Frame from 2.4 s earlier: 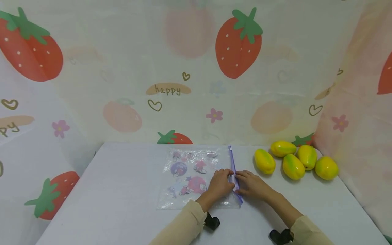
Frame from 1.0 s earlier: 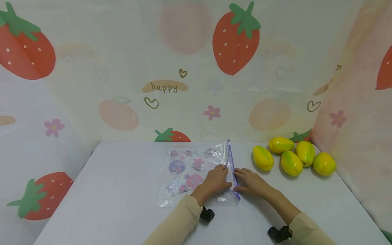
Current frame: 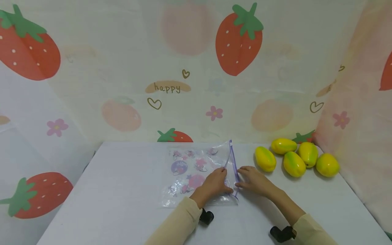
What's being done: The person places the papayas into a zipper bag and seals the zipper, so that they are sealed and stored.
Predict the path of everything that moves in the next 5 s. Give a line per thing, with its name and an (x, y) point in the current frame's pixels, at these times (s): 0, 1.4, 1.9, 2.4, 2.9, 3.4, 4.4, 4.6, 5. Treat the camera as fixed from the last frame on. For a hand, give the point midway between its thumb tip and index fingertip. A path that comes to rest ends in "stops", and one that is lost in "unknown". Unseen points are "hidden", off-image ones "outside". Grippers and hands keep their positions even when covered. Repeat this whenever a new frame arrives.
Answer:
yellow papaya: (265, 159) (265, 159) (265, 159) (265, 160) (265, 159) (264, 159) (255, 163) (253, 162) (251, 163)
right hand: (232, 174) (254, 148) (259, 147) (258, 149) (259, 152) (258, 153) (249, 156) (247, 156) (245, 156)

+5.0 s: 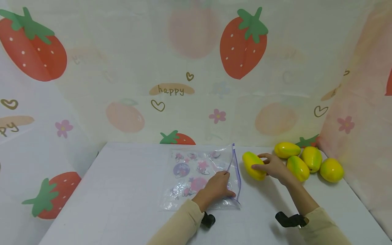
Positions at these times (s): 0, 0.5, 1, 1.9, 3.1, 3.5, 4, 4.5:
yellow papaya: (254, 166) (250, 166) (245, 168) (243, 170) (242, 171) (238, 169) (232, 165) (229, 166)
left hand: (227, 180) (228, 179) (230, 179) (226, 174) (227, 172) (229, 169) stops
right hand: (248, 159) (244, 160) (239, 161) (237, 163) (236, 164) (234, 161) (230, 159) (228, 160)

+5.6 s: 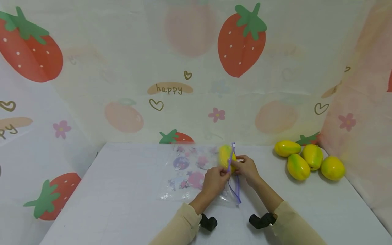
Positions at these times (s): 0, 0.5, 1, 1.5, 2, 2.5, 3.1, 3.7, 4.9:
yellow papaya: (227, 159) (217, 158) stops
right hand: (228, 157) (227, 157) (229, 157) (239, 154) (251, 150) (263, 150) (280, 153) (288, 158) (287, 160)

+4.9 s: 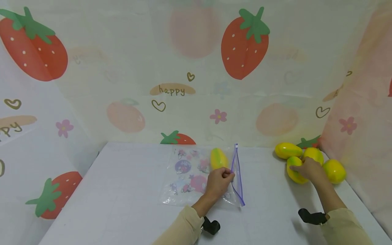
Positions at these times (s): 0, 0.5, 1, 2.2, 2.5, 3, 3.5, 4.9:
yellow papaya with green stripe: (298, 170) (298, 171) (294, 172) (272, 167) (267, 165) (257, 166) (247, 166) (229, 164)
right hand: (288, 162) (290, 163) (287, 164) (265, 160) (261, 158) (252, 158) (242, 159) (229, 161)

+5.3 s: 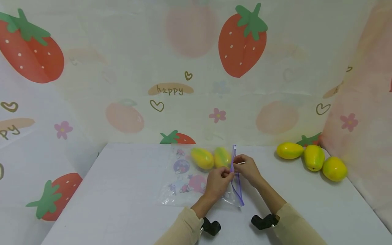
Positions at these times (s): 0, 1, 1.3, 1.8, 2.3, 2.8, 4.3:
right hand: (227, 159) (237, 154) (242, 151) (253, 146) (263, 143) (274, 140) (279, 142)

